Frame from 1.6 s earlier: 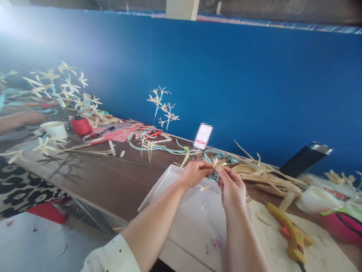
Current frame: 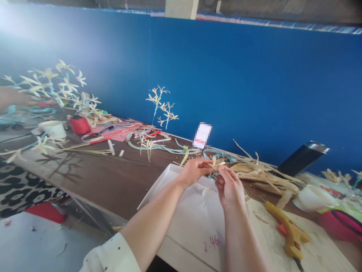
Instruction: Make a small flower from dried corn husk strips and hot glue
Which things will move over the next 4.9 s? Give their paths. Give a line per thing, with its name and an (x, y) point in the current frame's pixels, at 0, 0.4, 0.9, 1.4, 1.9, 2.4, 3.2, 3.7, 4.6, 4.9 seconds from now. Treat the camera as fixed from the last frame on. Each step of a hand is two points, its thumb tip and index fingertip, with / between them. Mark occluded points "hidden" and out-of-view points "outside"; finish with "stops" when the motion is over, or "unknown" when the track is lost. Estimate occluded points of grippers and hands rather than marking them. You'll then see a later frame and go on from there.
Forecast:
right hand: (220, 168)/(222, 168) (220, 167)/(222, 168) (219, 167)/(221, 169) (219, 168)/(221, 168) (221, 166)/(222, 163) (213, 167)/(215, 166) (214, 167)/(215, 166) (214, 167)/(215, 168) (214, 167)/(214, 168) (213, 167)/(219, 166)

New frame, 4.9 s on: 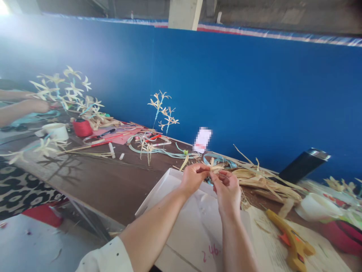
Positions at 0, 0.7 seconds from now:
right hand: (213, 172)/(219, 171) (210, 174)/(210, 174)

